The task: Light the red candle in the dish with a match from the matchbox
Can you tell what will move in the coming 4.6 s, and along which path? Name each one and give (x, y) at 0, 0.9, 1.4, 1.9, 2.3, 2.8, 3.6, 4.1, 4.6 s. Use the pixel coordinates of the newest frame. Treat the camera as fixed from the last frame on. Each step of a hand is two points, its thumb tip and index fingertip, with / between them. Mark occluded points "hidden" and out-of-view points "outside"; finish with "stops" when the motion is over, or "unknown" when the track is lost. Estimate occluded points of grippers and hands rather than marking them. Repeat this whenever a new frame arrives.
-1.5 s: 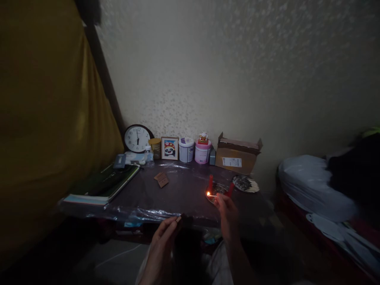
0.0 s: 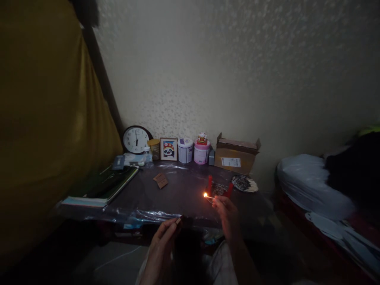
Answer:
first wooden match: (210, 197) (210, 197) (210, 197) (211, 197) (212, 198) (211, 196) (212, 190) (213, 183) (219, 176)
right hand: (215, 200)/(215, 199) (215, 199)/(215, 201) (215, 198)/(214, 201) (214, 199)/(215, 200) (216, 199)/(217, 200) (216, 196)/(215, 198) (217, 190)/(216, 193) (218, 185)/(217, 187) (224, 178)/(223, 179)

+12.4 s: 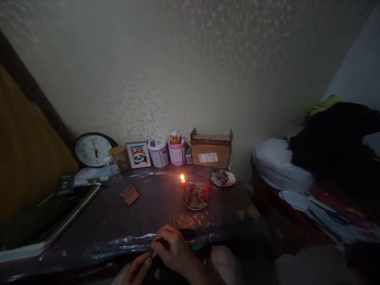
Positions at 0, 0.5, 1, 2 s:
brown matchbox: (154, 254) (159, 252) (156, 249) (160, 239)
right hand: (156, 243)/(153, 246) (158, 255)/(156, 250) (160, 253)/(158, 245) (167, 241)/(164, 233)

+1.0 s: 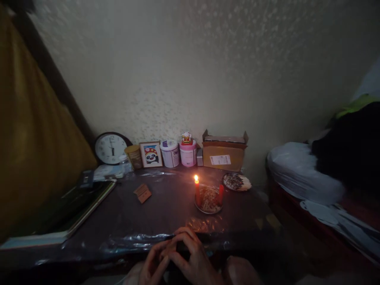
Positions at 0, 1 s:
brown matchbox: (169, 251) (172, 241)
right hand: (173, 255)/(171, 247) (179, 244)/(176, 235)

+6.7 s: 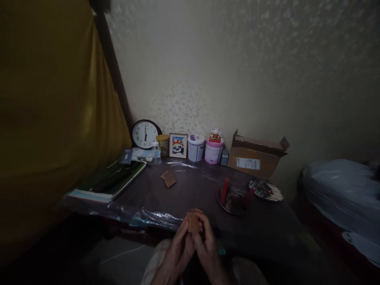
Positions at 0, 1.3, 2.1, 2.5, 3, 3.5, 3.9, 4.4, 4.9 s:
brown matchbox: (194, 222) (192, 224) (192, 226) (197, 237) (197, 240) (197, 243) (196, 244) (194, 242) (195, 237)
right hand: (195, 229)/(195, 215) (193, 230)/(194, 215) (199, 228)/(197, 216) (204, 224)/(202, 226) (204, 228)/(200, 231) (204, 231)/(201, 235) (205, 233)/(203, 239) (210, 229)/(207, 232) (210, 225)/(207, 230)

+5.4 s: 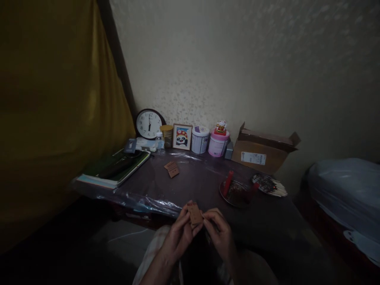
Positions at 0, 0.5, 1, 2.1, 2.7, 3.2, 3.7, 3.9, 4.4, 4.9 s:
brown matchbox: (195, 215) (194, 215) (195, 215) (198, 217) (197, 229) (196, 250) (194, 245) (196, 243) (202, 231) (207, 224)
second wooden match: (204, 218) hidden hidden (207, 213) (223, 210) (219, 234) (200, 251) (203, 243) (209, 234) (215, 224)
left hand: (189, 213)/(192, 201) (189, 212)/(193, 205) (189, 211)/(192, 205) (195, 220)/(196, 210) (194, 232)/(196, 223) (192, 257)/(195, 246) (189, 253)/(191, 239) (190, 251)/(194, 238) (195, 240)/(197, 225) (199, 229)/(202, 218)
right hand: (205, 219)/(202, 220) (202, 221)/(201, 224) (202, 221)/(202, 224) (207, 217)/(208, 222) (219, 215)/(219, 209) (227, 231)/(223, 227) (209, 262)/(201, 254) (214, 259)/(205, 250) (220, 249)/(211, 241) (224, 232)/(219, 231)

